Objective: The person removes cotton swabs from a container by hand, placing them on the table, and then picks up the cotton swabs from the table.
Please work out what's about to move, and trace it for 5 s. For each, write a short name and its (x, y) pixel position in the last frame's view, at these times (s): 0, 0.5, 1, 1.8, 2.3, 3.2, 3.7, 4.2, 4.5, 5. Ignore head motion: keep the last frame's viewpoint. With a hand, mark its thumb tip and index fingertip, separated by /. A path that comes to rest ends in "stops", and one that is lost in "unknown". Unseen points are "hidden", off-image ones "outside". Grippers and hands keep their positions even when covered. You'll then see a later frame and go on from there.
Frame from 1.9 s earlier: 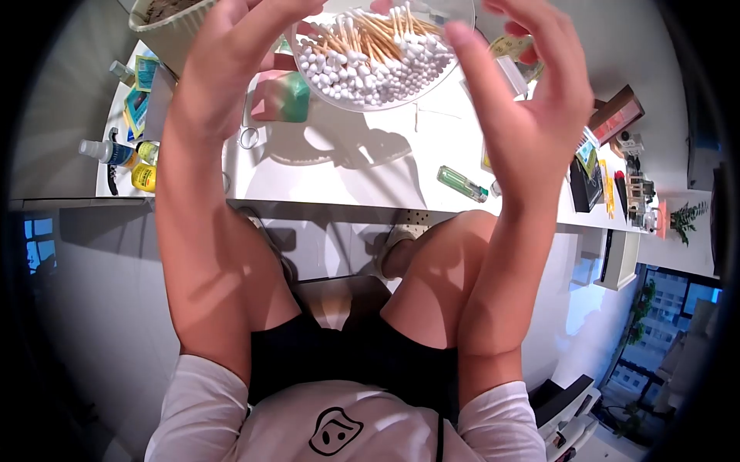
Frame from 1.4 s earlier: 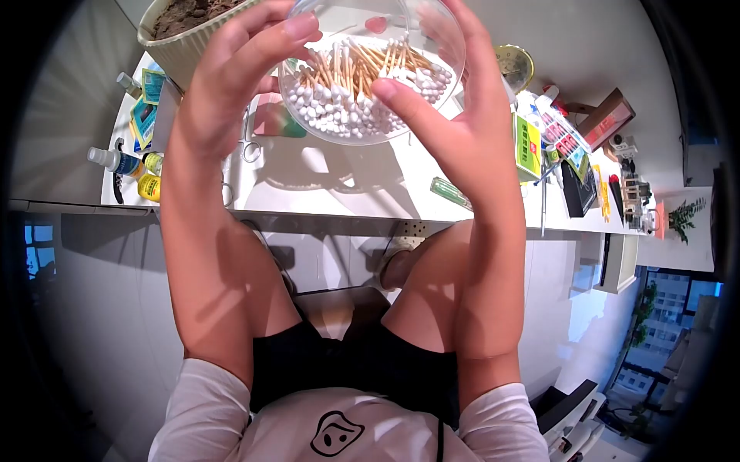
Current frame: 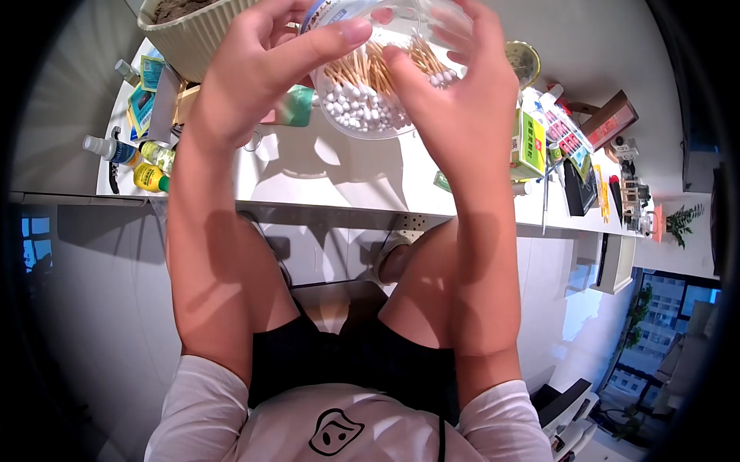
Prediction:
clear round cotton swab container: (384, 64) (385, 68) (386, 71) (341, 42) (348, 37) (361, 43) (361, 44) (361, 40) (354, 45) (362, 46)
left hand: (330, 25)/(330, 11) (350, 33)/(339, 17) (351, 34)/(342, 21) (253, 1)/outside outside (313, 16)/(307, 0) (304, 12)/outside (302, 15)/outside (319, 19)/(315, 4) (334, 17)/(318, 9)
right hand: (394, 57)/outside (399, 52)/outside (403, 47)/outside (405, 99)/(405, 90) (447, 43)/(451, 51) (453, 38)/(450, 48) (418, 106)/(424, 101) (448, 75)/(446, 54) (373, 60)/(378, 50) outside/(465, 26)

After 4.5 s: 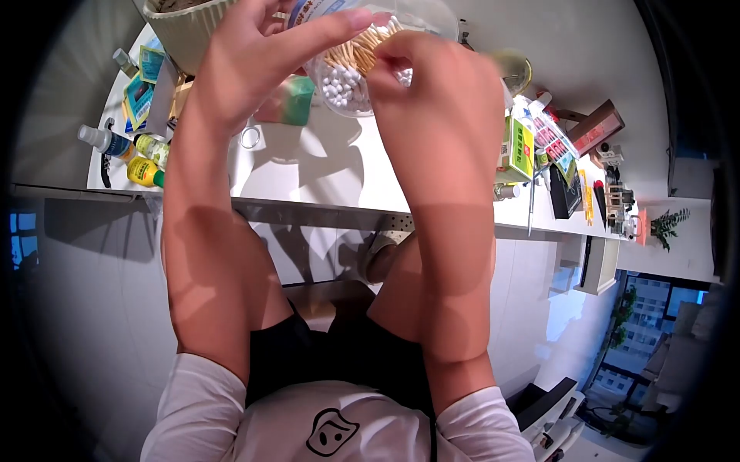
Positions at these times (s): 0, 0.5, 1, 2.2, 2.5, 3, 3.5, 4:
left hand: (335, 21)/(328, 6) (356, 22)/(334, 11) (325, 11)/outside (355, 22)/(330, 7) (347, 21)/outside (350, 15)/outside (352, 15)/(329, 6) outside
right hand: (384, 65)/(389, 56) (507, 9)/(473, 39) (425, 107)/(435, 105) (372, 56)/(389, 50) (403, 43)/(415, 57) (405, 55)/(410, 49) (507, 45)/(501, 45) (410, 98)/(423, 106)

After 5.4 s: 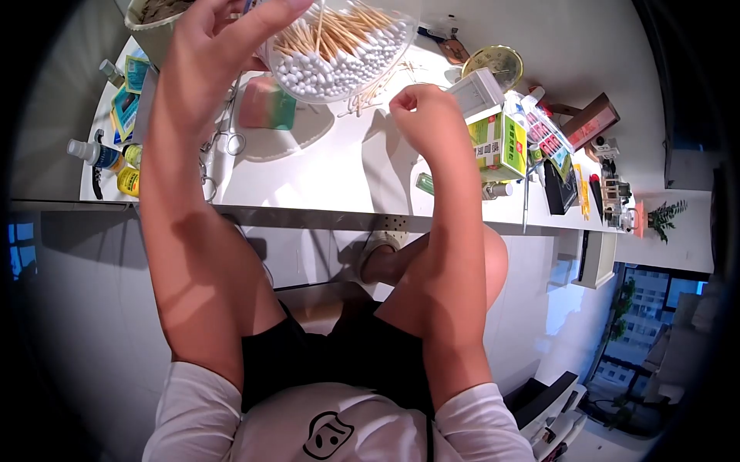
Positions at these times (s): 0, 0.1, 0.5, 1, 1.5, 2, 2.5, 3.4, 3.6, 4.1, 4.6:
clear round cotton swab container: (339, 40) (331, 38) (333, 36) (365, 55) (361, 58) (336, 25) (331, 19) (340, 24) (347, 28) (344, 30) (330, 30)
wooden cotton swab: hidden hidden (414, 124) (417, 46) hidden hidden hidden hidden hidden hidden hidden
wooden cotton swab: hidden hidden hidden hidden hidden (416, 78) (453, 70) hidden hidden hidden hidden
wooden cotton swab: (430, 85) (430, 85) (430, 85) (430, 85) (430, 85) (430, 85) (430, 85) (430, 85) (422, 85) (419, 66) (372, 6)
left hand: (272, 5)/outside (266, 3)/outside (272, 2)/outside (342, 34)/(319, 15) (362, 42)/(341, 23) outside outside (294, 5)/outside (298, 11)/outside (314, 13)/outside (332, 21)/(290, 2)
right hand: (402, 101)/(405, 101) (422, 120)/(427, 118) (404, 141)/(416, 138) (466, 83)/(462, 82) (406, 47)/(419, 47) (424, 80)/(428, 82) (448, 67)/(457, 67) (447, 65)/(444, 55) (424, 89)/(420, 86) (425, 77)/(426, 71) (402, 19)/(409, 13)

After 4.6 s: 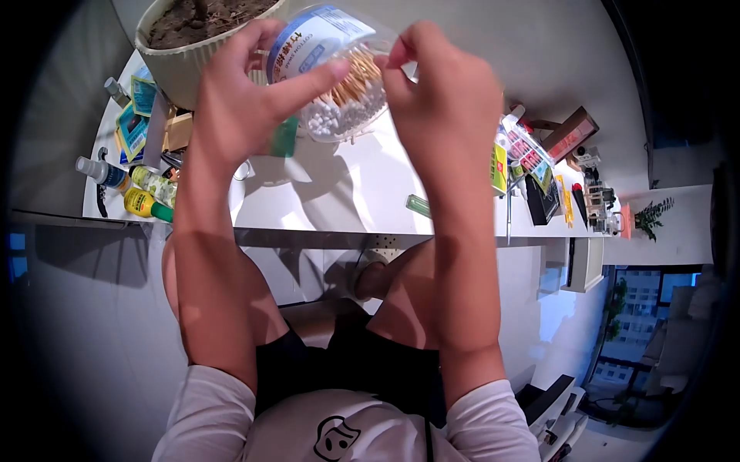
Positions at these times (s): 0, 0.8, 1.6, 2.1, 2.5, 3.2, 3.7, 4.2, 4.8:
pair of wooden cotton swabs: hidden hidden hidden (394, 91) (422, 69) (447, 53) (350, 43) hidden hidden
left hand: (340, 67)/(298, 42) (297, 51)/(273, 31) (290, 53)/(271, 32) (292, 55)/(272, 32) (290, 50)/(275, 32) (282, 48)/(270, 30) (298, 46)/(275, 31) (300, 47)/(277, 31) (277, 41)/(265, 29)
right hand: (397, 64)/(404, 59) (416, 105)/(413, 89) (412, 116)/(409, 110) (390, 90)/(399, 89) (424, 81)/(426, 88) (460, 69)/(460, 66) (374, 50)/(380, 45) (375, 45)/(378, 45) (411, 136)/(407, 121)

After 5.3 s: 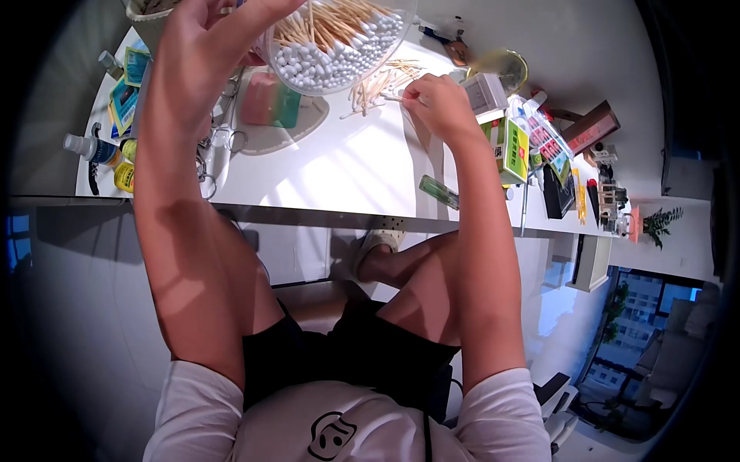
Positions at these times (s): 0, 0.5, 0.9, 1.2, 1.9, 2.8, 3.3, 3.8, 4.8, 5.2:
clear round cotton swab container: (335, 32) (338, 32) (336, 35) (338, 35) (351, 39) (331, 45) (339, 40) (337, 41) (334, 49) (335, 51)
small bunch of wooden cotton swabs: (400, 99) (458, 48) (452, 61) (448, 67) (460, 43) hidden hidden hidden hidden hidden
left hand: outside outside outside outside (300, 8)/outside (317, 5)/outside outside outside outside (364, 8)/outside
right hand: (406, 106)/(409, 101) (447, 52)/(436, 59) (461, 37)/(450, 86) (449, 41)/(444, 86) (423, 3)/(430, 44) (351, 20)/(358, 18) (389, 54)/(378, 25) (378, 56)/(373, 42) (358, 37)/(370, 29) (365, 25)/(378, 20)

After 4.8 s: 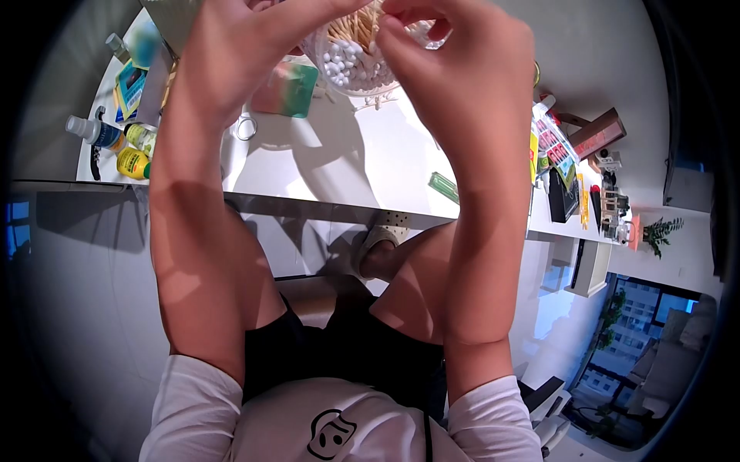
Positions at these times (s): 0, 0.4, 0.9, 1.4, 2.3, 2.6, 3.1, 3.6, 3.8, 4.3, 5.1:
clear round cotton swab container: (361, 37) (360, 39) (375, 31) (369, 31) (361, 25) (363, 25) (342, 35) (363, 36) (370, 31) (357, 50) (370, 36)
wooden cotton swab: (431, 129) (431, 129) (431, 129) (425, 126) (449, 4) hidden hidden hidden hidden hidden hidden
left hand: outside outside outside outside outside outside outside outside outside (388, 2)/outside outside
right hand: (384, 27)/(396, 21) (391, 16)/(404, 12) (494, 3)/(505, 11) (416, 124)/(427, 127) outside outside (352, 12)/(360, 12) outside (413, 3)/outside (367, 11)/(383, 24) (406, 50)/(416, 45)

